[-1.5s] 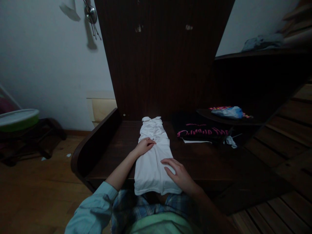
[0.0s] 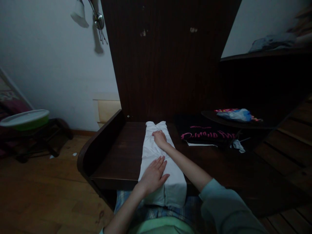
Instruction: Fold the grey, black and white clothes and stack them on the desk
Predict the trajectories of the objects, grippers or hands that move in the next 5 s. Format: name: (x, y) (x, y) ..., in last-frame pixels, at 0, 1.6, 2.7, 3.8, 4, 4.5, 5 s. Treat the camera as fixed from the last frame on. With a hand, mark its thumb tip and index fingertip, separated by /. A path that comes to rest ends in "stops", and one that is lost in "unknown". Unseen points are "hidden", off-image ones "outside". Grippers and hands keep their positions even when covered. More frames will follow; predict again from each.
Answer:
left hand: (169, 176)/(168, 162) (169, 176)/(168, 162) (162, 166)/(160, 161) (160, 162)/(157, 151) (162, 167)/(157, 155) (170, 164)/(165, 152) (173, 173)/(169, 158)
right hand: (156, 137)/(152, 137) (156, 132)/(154, 132) (154, 131)/(152, 130) (145, 137)/(144, 132) (142, 141)/(142, 136) (158, 132)/(160, 130) (158, 129)/(156, 126)

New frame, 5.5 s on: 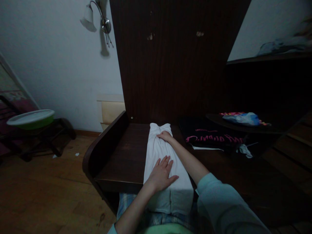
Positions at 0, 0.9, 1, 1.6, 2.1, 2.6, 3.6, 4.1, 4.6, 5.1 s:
white T-shirt: (166, 161) (165, 160) (165, 160) (164, 159) (165, 161) (167, 157) (165, 152) (166, 154) stops
right hand: (157, 135)/(159, 139) (159, 138)/(159, 139) (158, 137)/(159, 137) (152, 139)/(152, 134) (158, 132)/(156, 135) (174, 146)/(169, 142) (166, 148)/(164, 142) (168, 151)/(165, 144) (168, 151)/(166, 144) (171, 151)/(169, 153)

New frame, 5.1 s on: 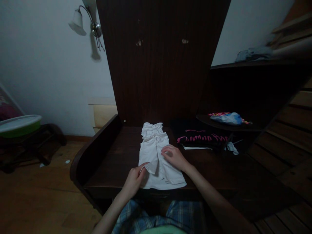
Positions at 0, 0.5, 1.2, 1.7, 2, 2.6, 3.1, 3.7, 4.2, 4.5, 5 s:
left hand: (146, 168)/(151, 168) (144, 167)/(141, 178) (142, 167)/(140, 178) (142, 166)/(143, 177) (148, 180)/(157, 170) (157, 184)/(159, 180) (142, 194)/(155, 187) (149, 160)/(150, 160) (144, 146)/(143, 139) (140, 143)/(140, 140) (138, 180)/(136, 182)
right hand: (162, 153)/(160, 156) (152, 185)/(152, 186) (156, 181)/(154, 181) (153, 186)/(151, 188) (168, 186)/(164, 179) (170, 180)/(166, 177) (181, 192)/(170, 187) (174, 160)/(170, 161) (166, 149)/(165, 143) (169, 148)/(168, 144) (180, 177)/(179, 178)

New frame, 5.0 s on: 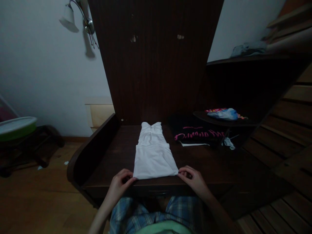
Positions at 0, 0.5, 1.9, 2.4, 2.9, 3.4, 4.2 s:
white T-shirt: (154, 151) (154, 152) (152, 158) (143, 159) (142, 157) (135, 161) (140, 161)
left hand: (136, 178)/(135, 179) (132, 177)/(132, 181) (126, 174)/(130, 169) (145, 180)/(141, 165) (137, 191)/(149, 172) (110, 170)/(116, 164) (137, 167)/(135, 156)
right hand: (178, 174)/(178, 174) (180, 173)/(179, 176) (171, 199)/(163, 195) (170, 174)/(166, 175) (184, 168)/(182, 170) (182, 166)/(181, 170) (192, 165)/(195, 170)

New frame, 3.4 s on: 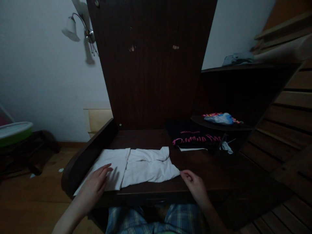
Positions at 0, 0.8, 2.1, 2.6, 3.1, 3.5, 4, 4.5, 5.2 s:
white T-shirt: (133, 167) (138, 168) (139, 168) (139, 168) (140, 168) (140, 167) (149, 170) (153, 169) (137, 170)
left hand: (106, 178)/(113, 171) (135, 174)/(133, 163) (135, 174)/(133, 163) (137, 162)/(139, 160) (139, 163)/(141, 164) (139, 163)/(141, 164) (115, 175)/(117, 170) (122, 174)/(126, 170) (122, 174)/(123, 169)
right hand: (181, 172)/(180, 176) (191, 171)/(193, 176) (176, 155)/(179, 159) (169, 164)/(166, 164) (174, 161)/(172, 163) (180, 166)/(177, 161) (188, 170)/(185, 169) (175, 149)/(171, 150) (143, 146)/(142, 141)

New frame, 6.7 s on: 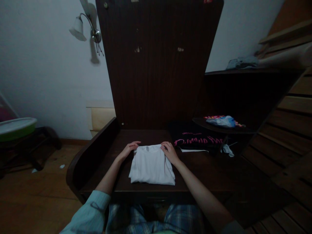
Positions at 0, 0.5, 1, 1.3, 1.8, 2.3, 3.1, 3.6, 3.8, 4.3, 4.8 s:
left hand: (138, 146)/(138, 150) (133, 152)/(131, 157) (134, 175)/(134, 176) (131, 172)/(131, 175) (127, 176)/(128, 176) (135, 167)/(134, 173) (126, 167)/(126, 171) (135, 148)/(134, 153) (135, 148)/(133, 155) (138, 154)/(136, 158) (140, 155)/(138, 157)
right hand: (162, 147)/(161, 149) (168, 154)/(168, 156) (174, 180)/(173, 184) (172, 178)/(173, 182) (177, 173)/(177, 174) (172, 164)/(171, 167) (176, 164)/(175, 167) (167, 148)/(167, 152) (165, 149)/(166, 156) (164, 152)/(166, 159) (162, 155)/(166, 158)

